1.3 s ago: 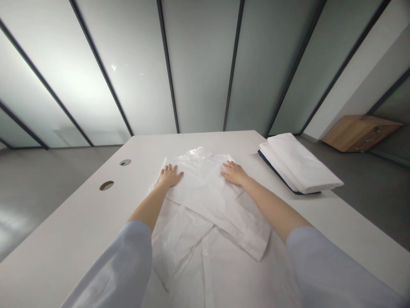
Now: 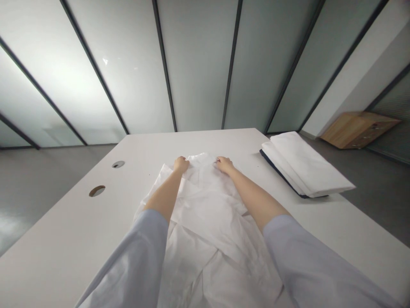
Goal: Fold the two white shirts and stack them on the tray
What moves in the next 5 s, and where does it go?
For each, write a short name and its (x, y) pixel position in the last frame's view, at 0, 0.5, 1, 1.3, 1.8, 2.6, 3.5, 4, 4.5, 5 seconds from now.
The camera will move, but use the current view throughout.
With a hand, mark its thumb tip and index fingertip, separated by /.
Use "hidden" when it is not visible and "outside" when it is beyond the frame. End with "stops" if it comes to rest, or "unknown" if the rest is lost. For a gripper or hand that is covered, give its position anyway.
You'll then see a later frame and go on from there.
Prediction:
white long-sleeved shirt: (205, 229) (204, 227) (204, 229) (203, 230) (203, 229) (203, 194) (203, 170) stops
right hand: (216, 163)/(215, 163) (218, 161)/(215, 160) (216, 162)/(215, 161) (215, 164)/(214, 157) (209, 170)/(212, 162) (206, 192)/(210, 180) (218, 191)/(219, 183) (222, 199)/(221, 188) (224, 199)/(222, 188) (226, 198)/(225, 197)

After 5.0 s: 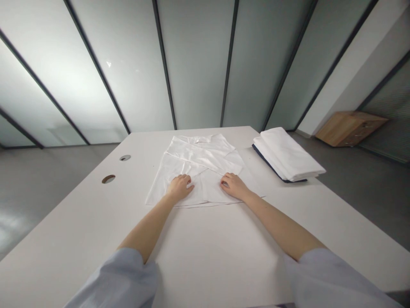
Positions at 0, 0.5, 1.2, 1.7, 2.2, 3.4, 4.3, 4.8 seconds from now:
white long-sleeved shirt: (201, 163) (201, 161) (202, 158) (202, 157) (202, 158) (203, 157) (203, 172) (204, 164)
left hand: (192, 186)/(190, 183) (193, 183)/(190, 184) (201, 196)/(200, 185) (201, 193)/(206, 185) (201, 189)/(204, 189) (164, 175)/(166, 171) (141, 179)/(139, 184) (162, 143)/(160, 142)
right hand: (221, 184)/(221, 184) (218, 185)/(218, 182) (216, 190)/(213, 188) (214, 193)/(210, 188) (213, 193)/(211, 190) (245, 167)/(242, 165) (273, 171)/(273, 172) (239, 137)/(240, 137)

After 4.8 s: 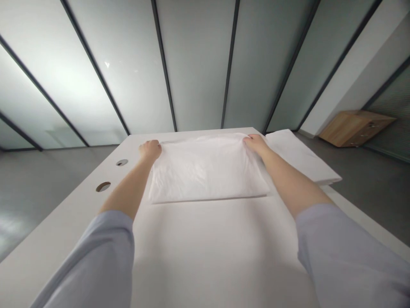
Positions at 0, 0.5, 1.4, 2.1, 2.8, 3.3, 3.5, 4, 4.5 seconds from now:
white long-sleeved shirt: (205, 169) (205, 176) (206, 182) (203, 190) (203, 183) (195, 177) (202, 184) (203, 187) (204, 187)
left hand: (160, 147)/(158, 146) (196, 175)/(188, 167) (185, 180)/(181, 176) (180, 174)/(173, 167) (207, 197)/(203, 181) (207, 182)/(197, 173) (209, 189)/(202, 183) (179, 176)/(173, 176) (183, 174)/(182, 173)
right hand: (243, 140)/(243, 140) (216, 174)/(218, 167) (228, 177)/(233, 175) (223, 168)/(225, 163) (226, 163)/(229, 156) (214, 181)/(212, 177) (219, 175)/(217, 174) (227, 173)/(227, 173) (225, 174)/(226, 174)

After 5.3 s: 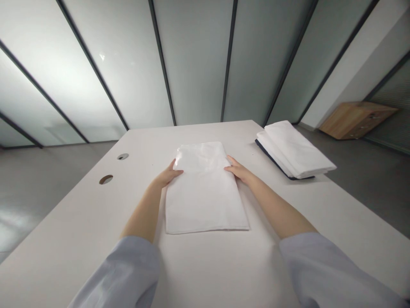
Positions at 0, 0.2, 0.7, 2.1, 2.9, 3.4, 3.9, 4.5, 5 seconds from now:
white long-sleeved shirt: (204, 181) (202, 181) (202, 182) (206, 126) (206, 162) (206, 165) (206, 165) (204, 168) (204, 169)
left hand: (183, 171)/(175, 160) (183, 172)/(181, 161) (180, 175)/(181, 162) (177, 127)/(177, 118) (181, 180)/(185, 170) (182, 181)/(184, 172) (181, 174)/(181, 173) (179, 167)/(178, 169) (178, 167)/(174, 157)
right hand: (224, 169)/(223, 159) (225, 171)/(220, 163) (226, 174)/(219, 163) (238, 125)/(233, 119) (232, 176)/(225, 170) (230, 180)/(224, 170) (230, 175)/(226, 171) (231, 166)/(231, 169) (230, 167)/(233, 157)

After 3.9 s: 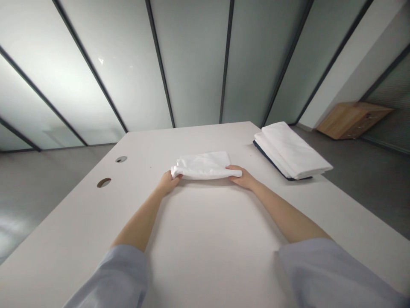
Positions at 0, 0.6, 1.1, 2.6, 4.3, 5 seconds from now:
white long-sleeved shirt: (204, 167) (203, 169) (203, 171) (211, 172) (289, 142) (294, 142)
left hand: (180, 176)/(179, 175) (178, 169)/(177, 171) (176, 170)/(172, 159) (170, 168)/(168, 165) (171, 169)/(171, 168) (182, 172)/(181, 165)
right hand: (229, 177)/(225, 172) (229, 168)/(229, 170) (228, 168)/(231, 158) (213, 169)/(214, 167) (290, 134)/(301, 132) (225, 167)/(223, 161)

